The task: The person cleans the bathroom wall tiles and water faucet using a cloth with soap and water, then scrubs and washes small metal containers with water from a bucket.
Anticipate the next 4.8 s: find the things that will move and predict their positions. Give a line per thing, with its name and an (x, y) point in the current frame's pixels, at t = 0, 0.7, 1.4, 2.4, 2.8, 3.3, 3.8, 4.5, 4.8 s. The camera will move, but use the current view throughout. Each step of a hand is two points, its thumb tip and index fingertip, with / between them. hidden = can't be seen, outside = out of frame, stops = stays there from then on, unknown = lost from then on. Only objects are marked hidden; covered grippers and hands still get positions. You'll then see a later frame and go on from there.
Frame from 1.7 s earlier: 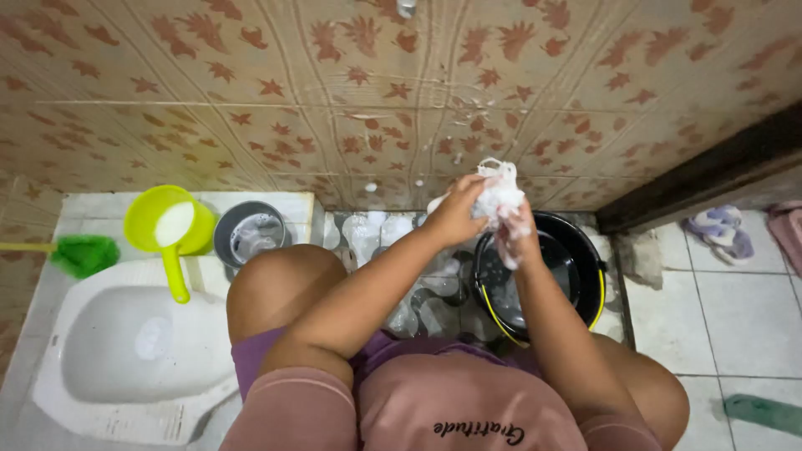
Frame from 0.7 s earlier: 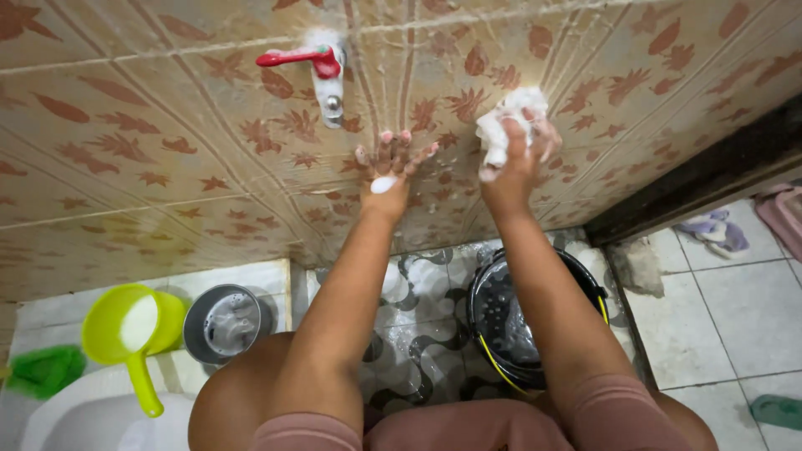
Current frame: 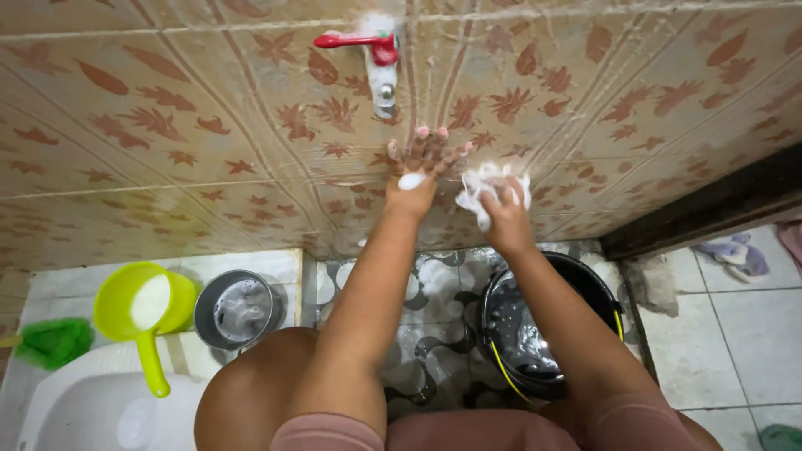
white soapy cloth: (491, 190) (509, 190) (534, 167) (479, 216) (487, 176) (463, 183) (444, 226) (427, 215) (429, 200)
left hand: (431, 180)/(464, 150) (422, 176)/(464, 157) (406, 167)/(452, 153) (417, 173)/(460, 149) (417, 170)/(463, 146) (435, 179)/(462, 144) (375, 187)/(393, 168) stops
right hand: (486, 211)/(480, 190) (505, 205)/(504, 189) (518, 179)/(521, 174) (476, 232)/(461, 222) (474, 196)/(475, 173) (451, 208)/(449, 182) (446, 243)/(431, 222) (423, 228)/(417, 206) (413, 219)/(408, 196)

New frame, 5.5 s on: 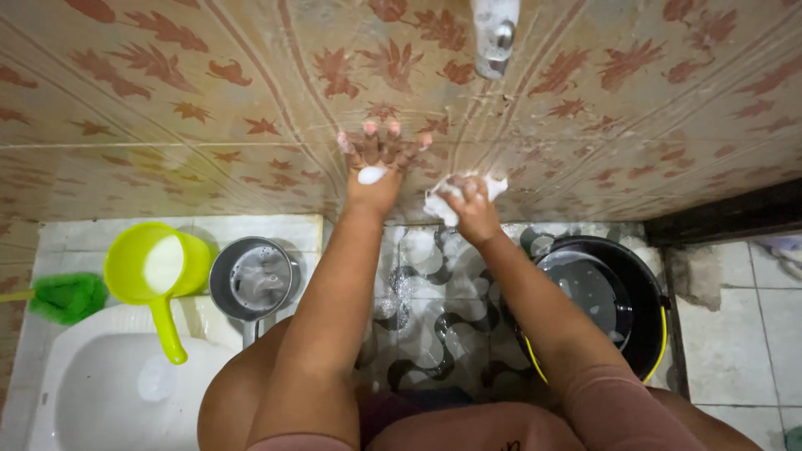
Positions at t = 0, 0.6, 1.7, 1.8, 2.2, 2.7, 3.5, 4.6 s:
white soapy cloth: (461, 195) (481, 164) (382, 150) (387, 175) (364, 149) (401, 205) (416, 186) (500, 178)
left hand: (397, 155)/(427, 138) (406, 179)/(425, 136) (373, 245)/(365, 206) (374, 249)/(365, 208) (369, 254)/(350, 216) (365, 260)/(341, 219) (393, 251)/(370, 210) (411, 238)/(416, 198)
right hand: (456, 213)/(440, 193) (475, 182)/(457, 161) (380, 169)/(362, 153) (392, 189)/(365, 175) (366, 179)/(337, 156) (399, 232)/(382, 219) (419, 214)/(391, 202) (499, 198)/(476, 186)

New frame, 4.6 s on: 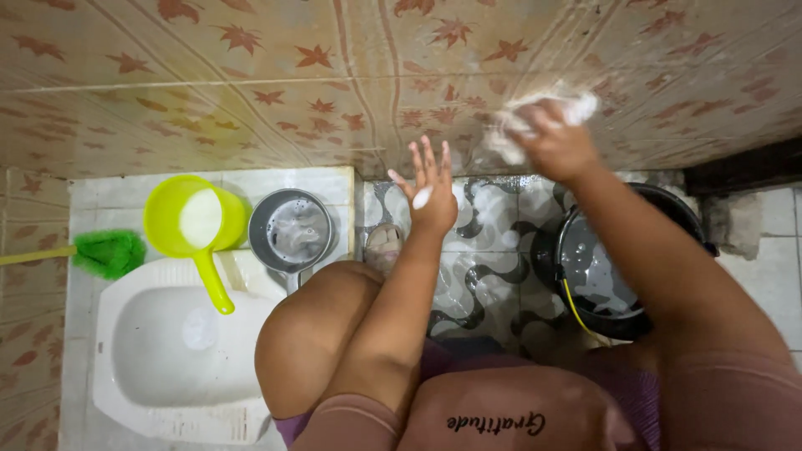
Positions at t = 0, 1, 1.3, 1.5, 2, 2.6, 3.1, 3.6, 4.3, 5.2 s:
white soapy cloth: (536, 120) (434, 107) (610, 109) (641, 95) (575, 142) (624, 114) (629, 111) (609, 112) (597, 63) (476, 135)
left hand: (438, 191)/(443, 148) (464, 182)/(458, 141) (477, 174)/(485, 120) (481, 137)/(508, 95) (468, 105)/(502, 83) (472, 104)/(510, 85) (470, 111)/(508, 84) (471, 123)/(503, 81) (406, 186)/(434, 127) (399, 179)/(413, 115)
right hand: (534, 142)/(509, 130) (437, 144)/(413, 122) (602, 130)/(580, 108) (616, 108)/(634, 94) (567, 140)/(582, 132) (605, 120)/(631, 111) (623, 109)/(639, 100) (607, 109)/(636, 101) (570, 89)/(615, 66) (466, 157)/(449, 143)

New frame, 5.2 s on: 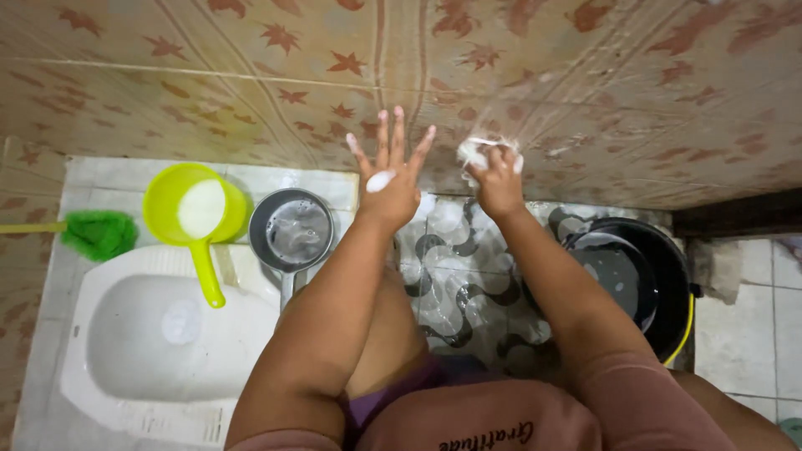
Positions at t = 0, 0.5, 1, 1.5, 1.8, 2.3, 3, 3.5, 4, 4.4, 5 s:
white soapy cloth: (487, 154) (434, 159) (536, 178) (469, 148) (536, 152) (577, 146) (594, 129) (582, 137) (648, 135) (573, 179) (527, 184)
left hand: (408, 186)/(431, 126) (400, 199)/(398, 131) (406, 184)/(435, 128) (425, 185)/(437, 122) (419, 184)/(432, 122) (423, 187)/(423, 122) (459, 185)/(479, 121) (495, 169)/(538, 119) (466, 138)/(520, 127) (457, 146)/(511, 135) (454, 140)/(520, 129)
right hand: (475, 174)/(460, 159) (430, 179)/(413, 163) (521, 201)/(513, 189) (472, 181)/(464, 169) (524, 187)/(513, 172) (570, 167)/(550, 155) (587, 152)/(568, 141) (573, 159)/(580, 136) (620, 155)/(634, 141) (571, 193)/(573, 176) (536, 201)/(545, 179)

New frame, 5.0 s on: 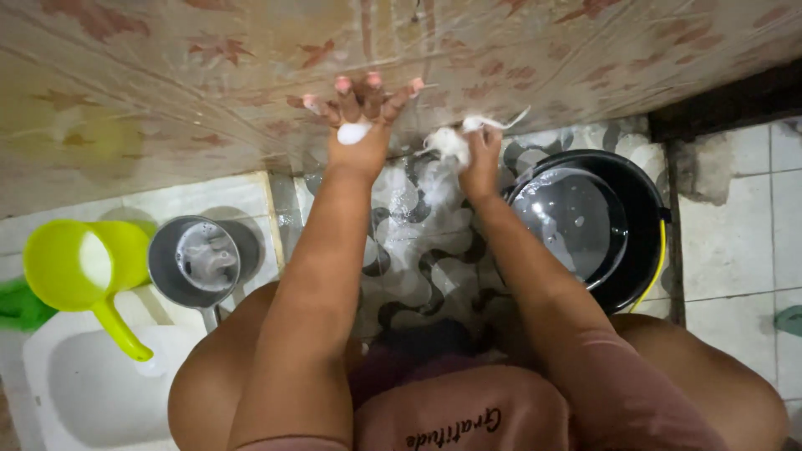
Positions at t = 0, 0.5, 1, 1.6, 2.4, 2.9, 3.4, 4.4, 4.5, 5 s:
white soapy cloth: (456, 140) (430, 123) (500, 73) (495, 28) (389, 144) (393, 157) (411, 158) (370, 173) (370, 168) (382, 180)
left hand: (352, 119)/(415, 92) (383, 101)/(432, 76) (392, 169)/(433, 100) (357, 230)/(350, 161) (289, 226)/(284, 158) (282, 193)/(276, 140) (291, 179)/(272, 161) (306, 218)/(301, 173) (303, 220)/(300, 174) (300, 224)/(299, 174)
right hand: (470, 156)/(474, 130) (436, 134)/(449, 114) (463, 84)/(523, 63) (462, 73)/(507, 23) (396, 172)/(367, 158) (389, 185)/(371, 172) (412, 191)/(403, 180) (368, 202)/(362, 193) (368, 195)/(361, 187) (406, 198)/(388, 172)

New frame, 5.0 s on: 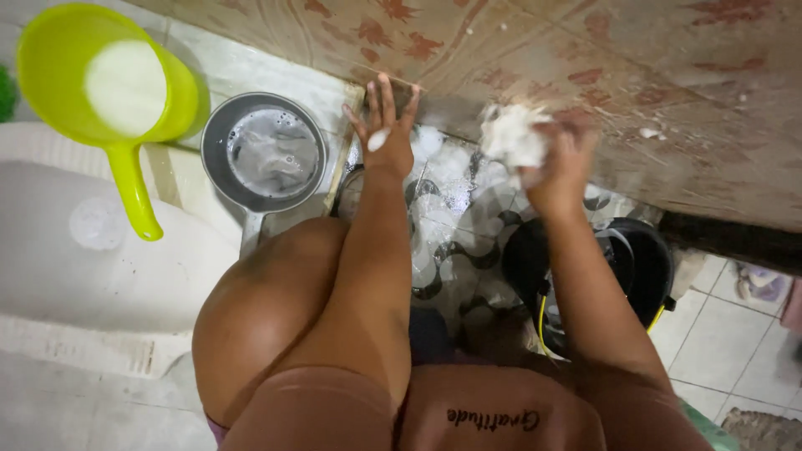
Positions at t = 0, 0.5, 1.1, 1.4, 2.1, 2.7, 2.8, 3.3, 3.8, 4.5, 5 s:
white soapy cloth: (516, 135) (517, 129) (459, 118) (463, 131) (522, 154) (555, 125) (546, 139) (524, 200) (533, 190) (567, 130) (513, 144)
left hand: (387, 135)/(415, 87) (384, 133)/(415, 83) (388, 132)/(417, 86) (385, 136)/(414, 93) (403, 145)/(409, 95) (464, 203)/(472, 161) (473, 200)/(482, 159) (535, 188)/(533, 154) (542, 199)/(539, 152) (554, 168)/(579, 166) (504, 170)/(532, 172)
right hand: (524, 162)/(532, 131) (495, 149)/(491, 129) (450, 146)/(431, 123) (451, 161)/(451, 156) (509, 181)/(494, 162) (542, 152)/(535, 137) (539, 155)/(532, 142) (522, 206)/(550, 183) (556, 259)/(570, 227) (569, 317)/(566, 284) (566, 300)/(563, 270)

